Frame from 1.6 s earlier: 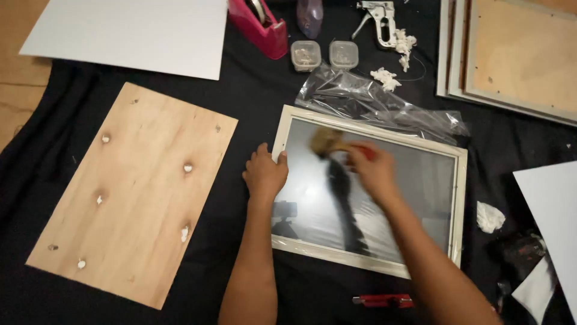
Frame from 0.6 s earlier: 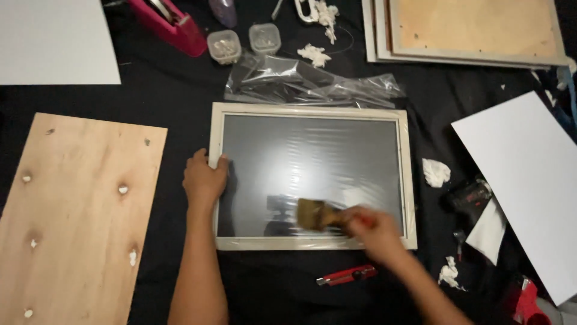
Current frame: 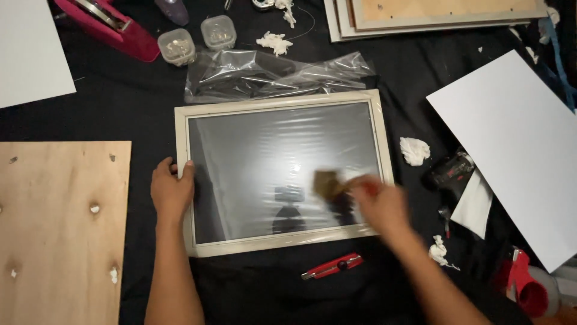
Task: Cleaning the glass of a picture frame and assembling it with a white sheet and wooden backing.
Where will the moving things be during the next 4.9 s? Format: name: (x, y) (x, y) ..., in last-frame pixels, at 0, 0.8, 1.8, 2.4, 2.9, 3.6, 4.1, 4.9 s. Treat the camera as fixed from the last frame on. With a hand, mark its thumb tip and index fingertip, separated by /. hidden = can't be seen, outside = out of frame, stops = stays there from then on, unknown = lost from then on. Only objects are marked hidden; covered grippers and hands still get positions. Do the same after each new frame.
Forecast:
wooden paintbrush with red-tipped handle: (343, 187) (334, 185) (456, 255) (420, 236) stops
crumpled white tissue wad: (414, 151) (414, 151) (414, 151) (408, 150) (387, 161) (229, 139) (221, 182) (387, 186)
left hand: (189, 163)/(170, 161) (192, 164)/(174, 162) (192, 163)/(175, 159) (194, 163)/(175, 159) (195, 164)/(178, 161) (170, 168)/(169, 160) (170, 167)/(172, 159) (186, 166)/(175, 159)
right hand: (351, 190)/(351, 187) (350, 187)/(342, 183) (416, 206)/(425, 217) (414, 166)/(415, 138) (387, 167)/(388, 158) (236, 146)/(233, 139) (220, 191)/(231, 190) (387, 194)/(389, 193)

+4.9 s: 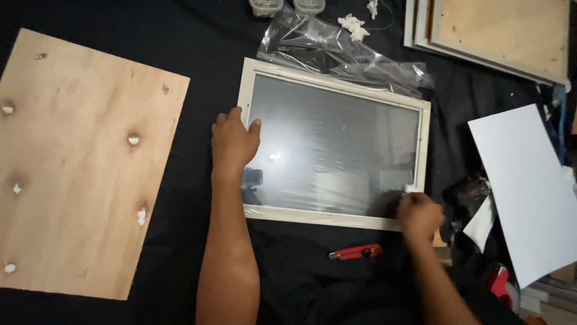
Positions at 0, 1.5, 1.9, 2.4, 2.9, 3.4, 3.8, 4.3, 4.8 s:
crumpled white tissue wad: (410, 190) (391, 177) (291, 168) (416, 173) (262, 147) (338, 134) (330, 131) (305, 111) (412, 119)
left hand: (256, 121)/(239, 110) (263, 124)/(243, 113) (261, 125)/(240, 114) (250, 124)/(241, 111) (247, 130)/(228, 112) (254, 135)/(228, 116) (243, 133)/(231, 106) (245, 130)/(231, 106) (245, 133)/(237, 111)
right hand: (410, 198)/(411, 197) (391, 190)/(390, 191) (290, 182)/(288, 183) (413, 184)/(417, 176) (265, 156)/(264, 157) (337, 148)/(336, 148) (331, 141)/(329, 143) (304, 127)/(302, 128) (408, 129)/(409, 129)

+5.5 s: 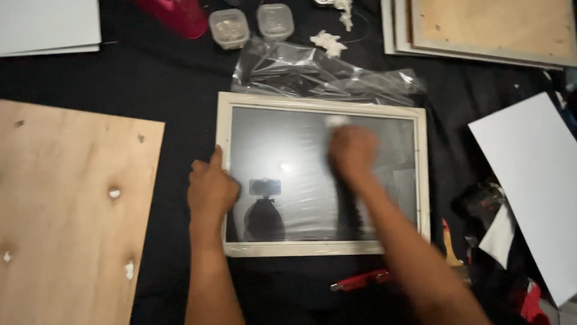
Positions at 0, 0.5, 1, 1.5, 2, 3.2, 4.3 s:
crumpled white tissue wad: (336, 122) (317, 117) (340, 120) (337, 194) (376, 183) (292, 209) (400, 201)
left hand: (222, 173)/(216, 150) (223, 173)/(214, 151) (222, 172)/(214, 152) (227, 173)/(215, 152) (232, 171)/(215, 150) (241, 176)/(214, 157) (244, 172)/(214, 159)
right hand: (338, 135)/(339, 139) (317, 129)/(318, 132) (338, 134)/(342, 134) (338, 208)/(344, 213) (383, 201)/(378, 185) (302, 219)/(303, 220) (395, 213)/(396, 213)

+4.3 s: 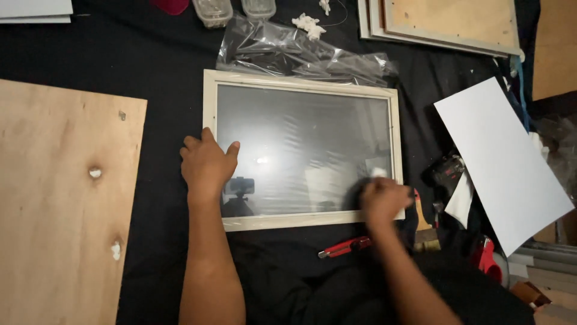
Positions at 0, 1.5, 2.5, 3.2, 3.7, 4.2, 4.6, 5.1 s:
crumpled white tissue wad: (379, 174) (377, 141) (390, 134) (350, 112) (229, 105) (364, 101) (344, 164) (338, 194)
left hand: (237, 144)/(205, 133) (233, 142)/(205, 135) (241, 143)/(211, 144) (215, 143)/(205, 137) (215, 148)/(205, 139) (215, 145)/(205, 138) (225, 142)/(204, 135) (333, 191)/(330, 176)
right hand: (375, 185)/(376, 185) (376, 149)/(378, 150) (389, 142)/(391, 145) (352, 123)/(351, 124) (237, 117)/(236, 119) (363, 110)/(365, 111) (345, 166)/(347, 169) (336, 188)/(333, 187)

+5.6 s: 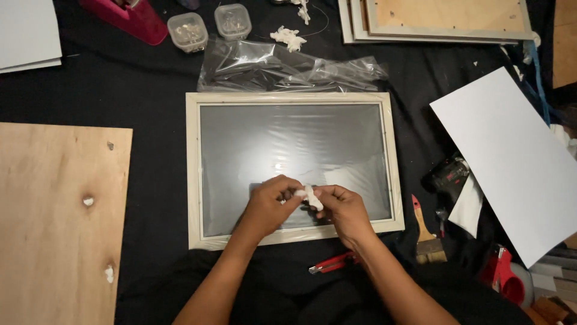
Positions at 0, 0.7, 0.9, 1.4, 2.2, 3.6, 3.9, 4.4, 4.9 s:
crumpled white tissue wad: (311, 197) (278, 188) (225, 162) (204, 111) (199, 161) (238, 232) (285, 220) (306, 219) (367, 216)
left hand: (303, 196)/(304, 189) (191, 153)/(180, 143) (193, 161)/(182, 153) (187, 176)/(184, 159) (185, 175)/(187, 156) (219, 177)/(183, 159) (223, 178)/(182, 158) (237, 172)/(185, 152) (283, 196)/(262, 156)
right hand: (315, 192)/(313, 191) (274, 191)/(277, 182) (229, 163)/(227, 160) (207, 115)/(205, 111) (205, 163)/(206, 161) (246, 239)/(244, 237) (290, 232)/(291, 228) (315, 224)/(312, 220) (371, 223)/(370, 217)

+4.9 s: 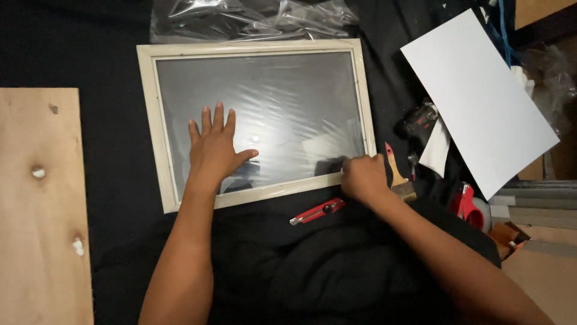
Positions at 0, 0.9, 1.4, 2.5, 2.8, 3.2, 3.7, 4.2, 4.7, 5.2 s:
crumpled white tissue wad: (344, 169) (359, 163) (355, 98) (343, 57) (348, 53) (294, 59) (289, 56) (197, 62) (209, 56) (157, 61)
left hand: (258, 153)/(232, 113) (254, 151)/(232, 114) (254, 155)/(232, 114) (183, 122)/(132, 110) (189, 131)/(141, 110) (189, 131)/(141, 110) (185, 131)/(140, 109) (185, 132)/(140, 109) (182, 133)/(139, 108) (178, 135)/(141, 109)
right hand: (348, 175)/(347, 169) (357, 169)/(360, 165) (357, 101)/(360, 99) (344, 61)/(348, 60) (349, 59)/(354, 60) (293, 58)/(292, 64) (292, 56)/(293, 57) (195, 65)/(198, 63) (211, 62)/(214, 60) (160, 67)/(157, 63)

